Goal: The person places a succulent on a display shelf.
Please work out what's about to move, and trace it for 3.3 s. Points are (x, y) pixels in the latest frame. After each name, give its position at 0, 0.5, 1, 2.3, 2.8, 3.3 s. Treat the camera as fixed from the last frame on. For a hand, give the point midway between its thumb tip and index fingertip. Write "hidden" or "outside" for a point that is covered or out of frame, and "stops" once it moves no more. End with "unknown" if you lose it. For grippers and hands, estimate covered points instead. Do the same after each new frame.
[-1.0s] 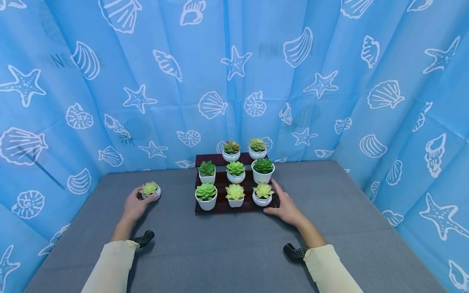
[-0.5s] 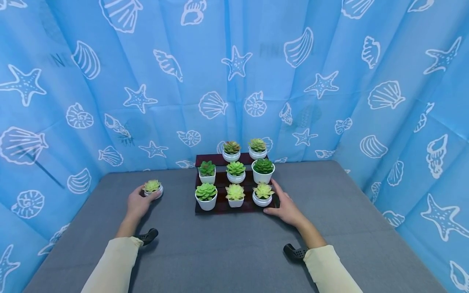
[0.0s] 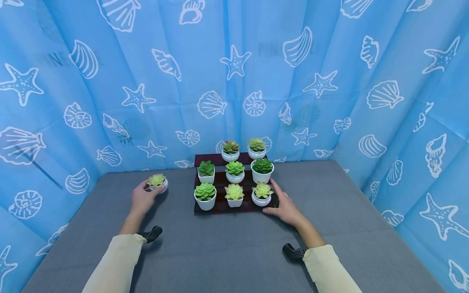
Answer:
pale green succulent in round white pot: (158, 183) (166, 173) (179, 163) (193, 155) (199, 153) (203, 152)
left hand: (161, 183) (170, 172) (182, 162) (196, 154) (200, 153) (202, 154)

